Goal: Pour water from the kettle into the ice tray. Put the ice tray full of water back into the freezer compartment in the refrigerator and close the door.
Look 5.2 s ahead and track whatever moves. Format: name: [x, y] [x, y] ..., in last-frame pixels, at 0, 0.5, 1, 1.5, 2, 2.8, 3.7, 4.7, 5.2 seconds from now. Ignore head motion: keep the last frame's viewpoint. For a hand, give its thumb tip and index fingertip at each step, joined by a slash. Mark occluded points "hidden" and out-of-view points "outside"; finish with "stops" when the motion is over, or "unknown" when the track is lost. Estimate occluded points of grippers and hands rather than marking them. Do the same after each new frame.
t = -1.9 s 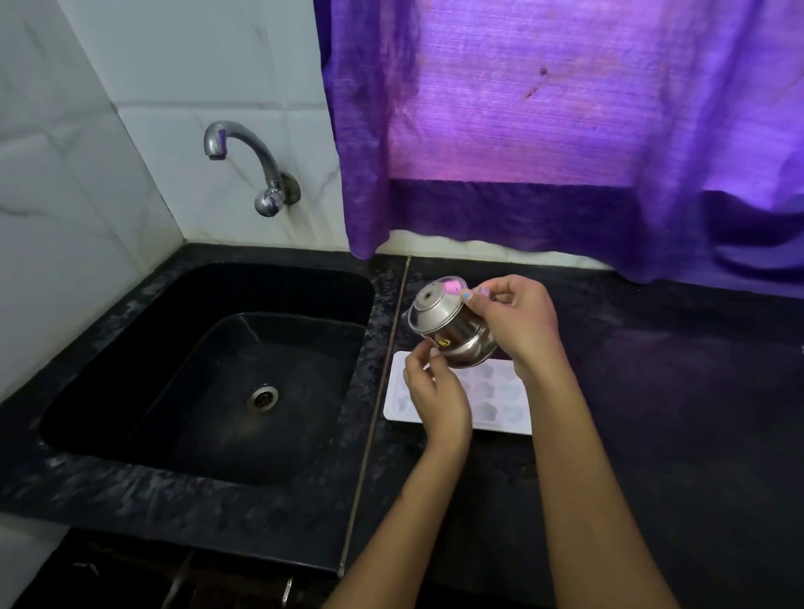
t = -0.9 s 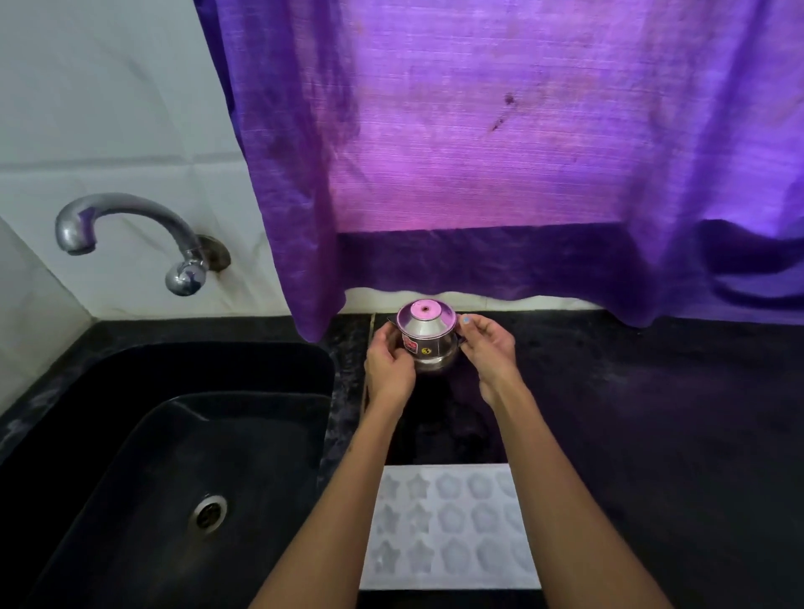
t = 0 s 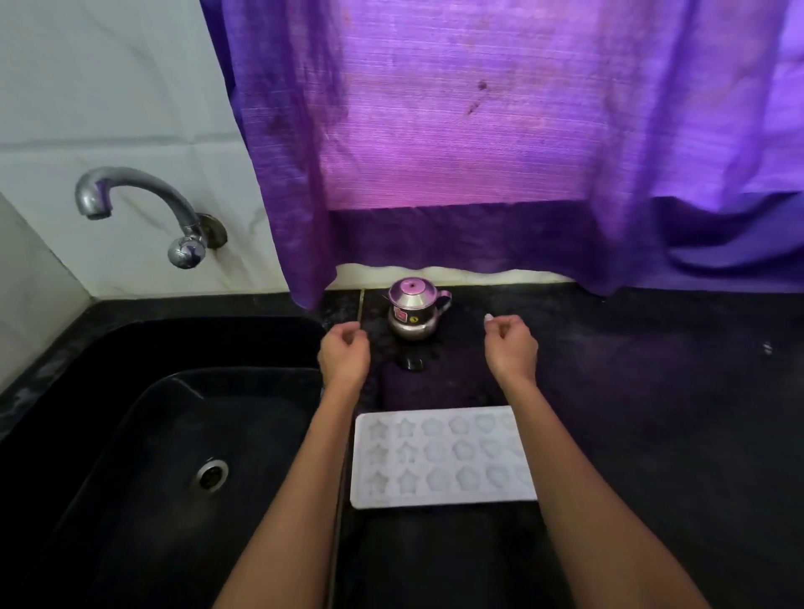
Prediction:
white ice tray: [448, 456] [446, 454] [440, 463] [280, 579] hidden hidden hidden hidden hidden
left hand: [359, 332]/[357, 325] [340, 435]/[344, 448] [346, 473]/[359, 473] outside unknown
right hand: [492, 312]/[492, 323] [525, 405]/[539, 428] [527, 417]/[527, 435] [373, 452]/[374, 459] outside unknown

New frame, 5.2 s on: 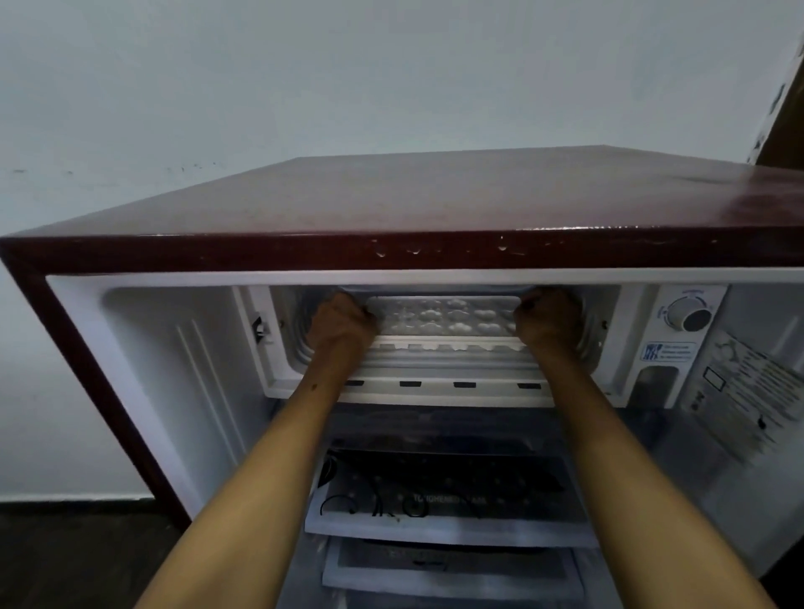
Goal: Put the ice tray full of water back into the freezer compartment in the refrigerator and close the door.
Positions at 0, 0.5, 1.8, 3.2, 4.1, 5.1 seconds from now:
left hand: [369, 307]/[360, 317] [388, 300]/[393, 315] unknown
right hand: [528, 302]/[523, 304] [509, 299]/[501, 312] unknown

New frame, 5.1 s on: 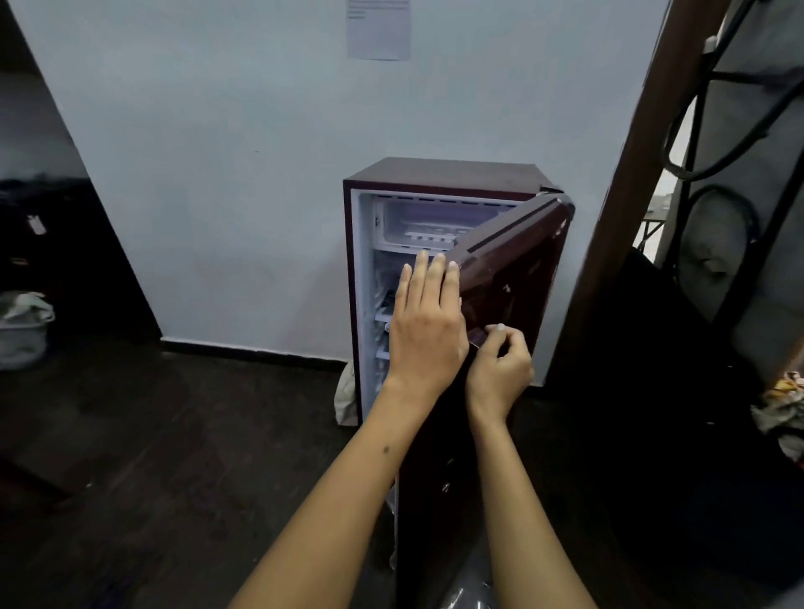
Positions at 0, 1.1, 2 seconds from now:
maroon refrigerator door: [477, 396] [417, 310] [410, 291]
left hand: [448, 302]/[444, 264] [338, 219]/[332, 199] [345, 197]/[346, 183]
right hand: [504, 330]/[488, 328] [349, 249]/[356, 246] [349, 226]/[359, 224]

